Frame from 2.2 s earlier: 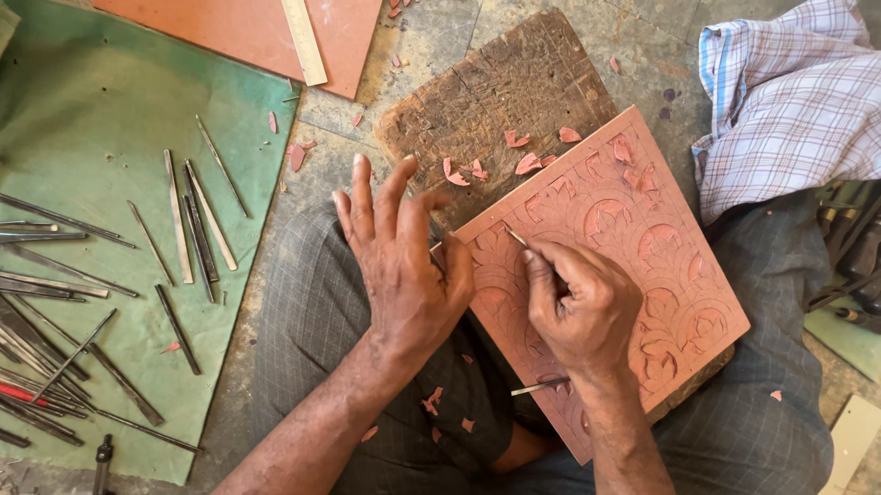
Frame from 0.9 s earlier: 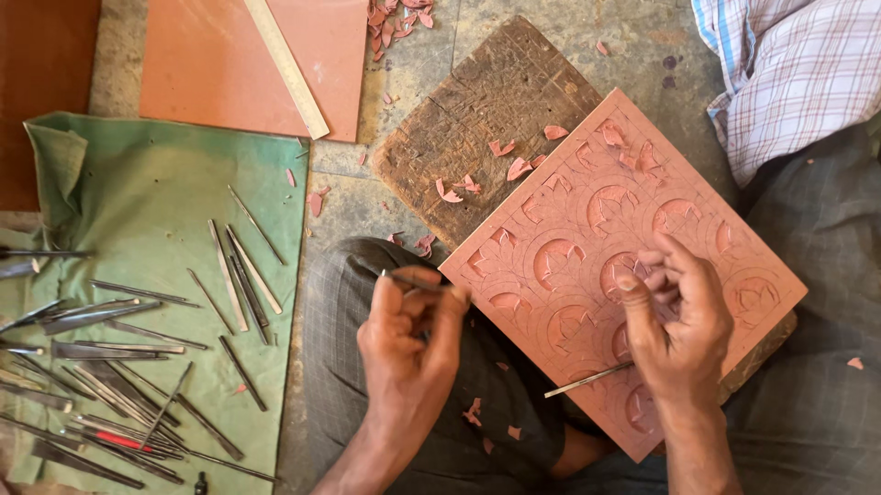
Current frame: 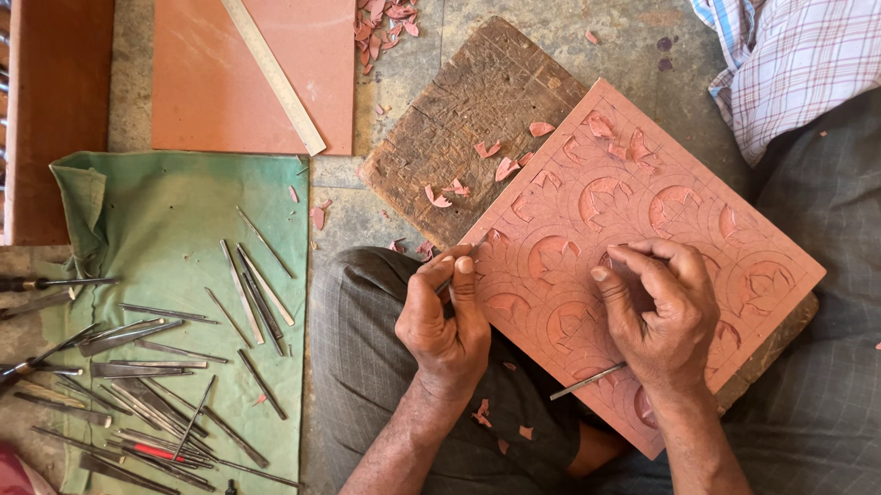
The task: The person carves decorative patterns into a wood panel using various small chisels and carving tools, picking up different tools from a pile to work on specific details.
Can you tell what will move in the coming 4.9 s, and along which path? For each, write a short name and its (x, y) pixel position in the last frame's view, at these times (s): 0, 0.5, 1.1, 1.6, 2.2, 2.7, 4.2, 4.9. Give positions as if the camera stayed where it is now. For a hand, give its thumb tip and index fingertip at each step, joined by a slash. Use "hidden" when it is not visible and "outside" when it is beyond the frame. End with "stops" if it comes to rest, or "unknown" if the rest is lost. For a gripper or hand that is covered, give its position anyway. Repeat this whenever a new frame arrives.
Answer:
thin metal carving chisel: (449, 279) (453, 266) (499, 280) (503, 202) (535, 170) (505, 195) (480, 203) (455, 259)
left hand: (466, 264)/(458, 268) (459, 263)/(458, 263) (505, 279)/(496, 275) (508, 193)/(506, 178) (526, 186)/(524, 190) (514, 186)/(508, 184) (484, 199)/(482, 196) (473, 246)/(473, 240)

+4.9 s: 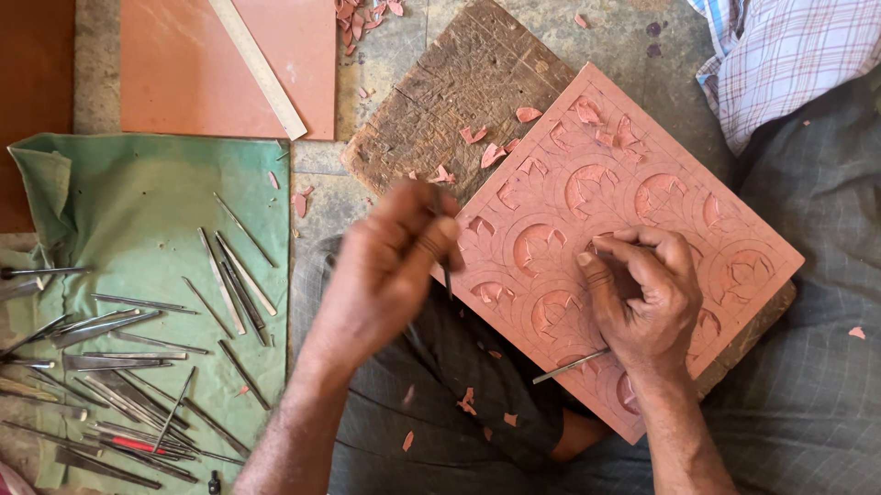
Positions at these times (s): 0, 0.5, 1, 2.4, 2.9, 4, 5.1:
thin metal carving chisel: (442, 242) (412, 227) (411, 227) hidden (571, 237) (526, 221) (518, 227)
left hand: (460, 228)/(460, 223) (411, 221)/(402, 208) (413, 221)/(402, 207) (504, 300)/(521, 279) (492, 234)/(454, 204) (506, 224)/(364, 169) (477, 271)/(491, 255)
right hand: (583, 254)/(600, 242) (578, 250)/(597, 240) (577, 253)/(595, 244) (551, 308)/(572, 247) (587, 255)/(570, 221) (526, 218)/(526, 216) (517, 227)/(521, 217)

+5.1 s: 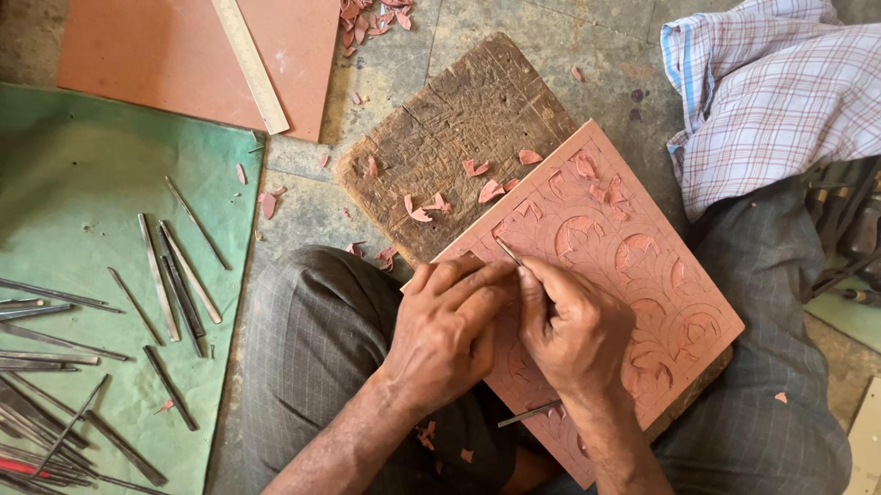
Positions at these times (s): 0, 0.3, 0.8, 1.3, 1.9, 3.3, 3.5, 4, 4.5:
thin metal carving chisel: (523, 267) (521, 264) (556, 266) (538, 276) (525, 269) (529, 321) (525, 366) (451, 251) (459, 255)
left hand: (481, 304)/(500, 292) (485, 307)/(499, 294) (495, 269)/(496, 246) (455, 179)/(460, 172) (460, 287)/(458, 283) (481, 344)/(505, 306) (477, 382)/(509, 320) (456, 250)/(453, 249) (479, 239)/(468, 252)
right hand: (524, 266)/(526, 257) (518, 259)/(518, 251) (557, 265)/(559, 258) (540, 275)/(541, 274) (521, 265)/(525, 255) (524, 319)/(523, 308) (508, 367)/(525, 361) (573, 291)/(572, 286) (573, 283)/(573, 289)

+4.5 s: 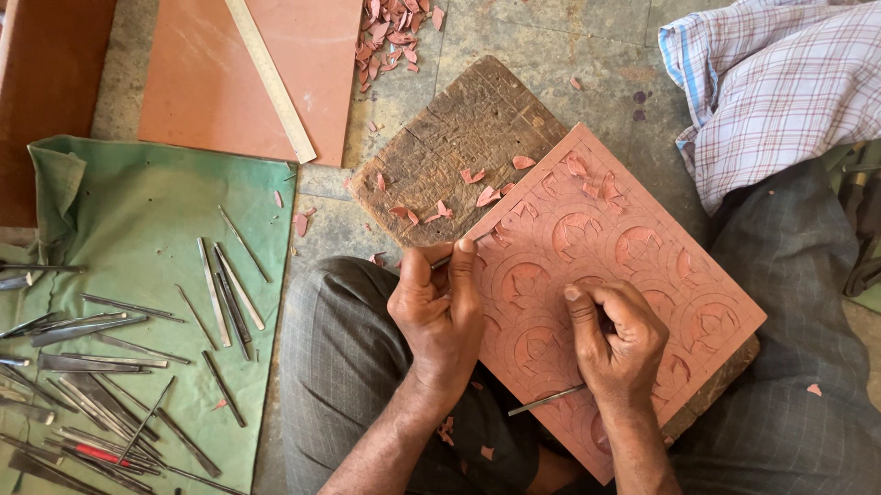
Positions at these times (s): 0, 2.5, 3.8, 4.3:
thin metal carving chisel: (447, 261) (525, 278) (482, 272) (459, 270)
left hand: (466, 246)/(456, 258) (531, 274)/(518, 286) (492, 268)/(486, 281) (466, 269)/(457, 267)

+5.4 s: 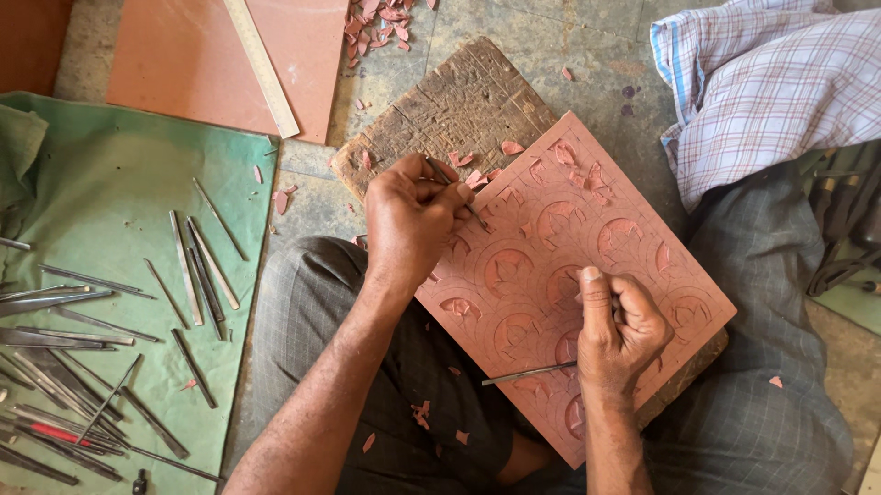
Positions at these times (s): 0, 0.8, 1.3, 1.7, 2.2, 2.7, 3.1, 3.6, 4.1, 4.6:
thin metal carving chisel: (456, 191) (453, 187) (459, 198) (482, 207) (562, 277) (575, 178) (564, 177) (556, 172) (542, 149) (552, 155)
left hand: (463, 185)/(456, 183) (457, 183)/(453, 178) (460, 194)/(455, 189) (484, 202)/(482, 193) (552, 286)/(553, 277) (280, 98)/(265, 99) (285, 106)/(270, 105) (288, 96)/(279, 96) (292, 95)/(286, 95) (298, 84)/(291, 86)
right hand: (590, 269)/(584, 283) (590, 268)/(583, 285) (594, 268)/(587, 284) (594, 268)/(589, 282) (570, 282)/(562, 264) (586, 166)/(587, 161) (567, 166)/(571, 167) (572, 158)/(573, 160) (549, 127)/(545, 142) (565, 135)/(563, 139)

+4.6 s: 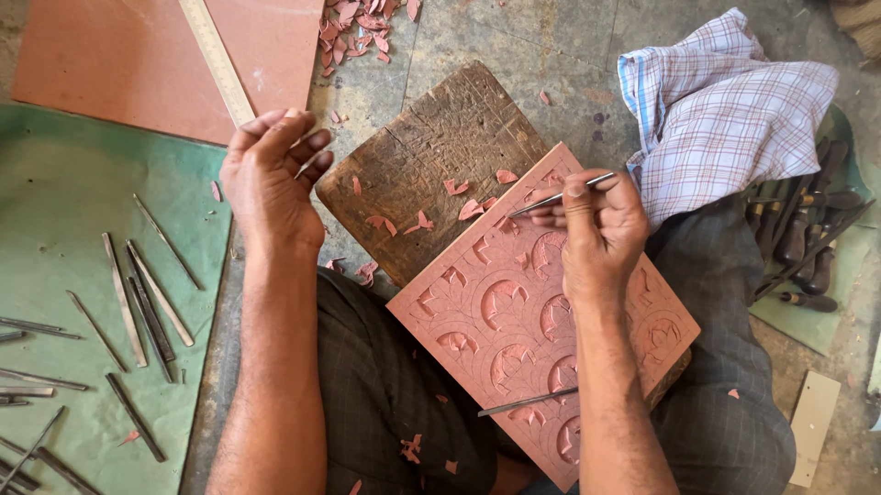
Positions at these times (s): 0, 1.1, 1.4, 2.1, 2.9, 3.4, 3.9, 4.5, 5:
thin metal carving chisel: (560, 195) (553, 193) (547, 187) (558, 188) (552, 191) (552, 193) (540, 188) (544, 182) (547, 194)
left hand: (292, 113)/(282, 113) (573, 363)/(563, 358) (580, 363)/(565, 355) (559, 305)/(529, 320) (566, 310)/(544, 312) stops
right hand: (574, 177)/(570, 180) (557, 175)/(555, 184) (552, 168)/(551, 175) (568, 172)/(567, 174) (565, 173)/(564, 177) (568, 173)/(566, 179) (549, 164)/(551, 174) (553, 161)/(555, 169) (557, 174)/(556, 179)

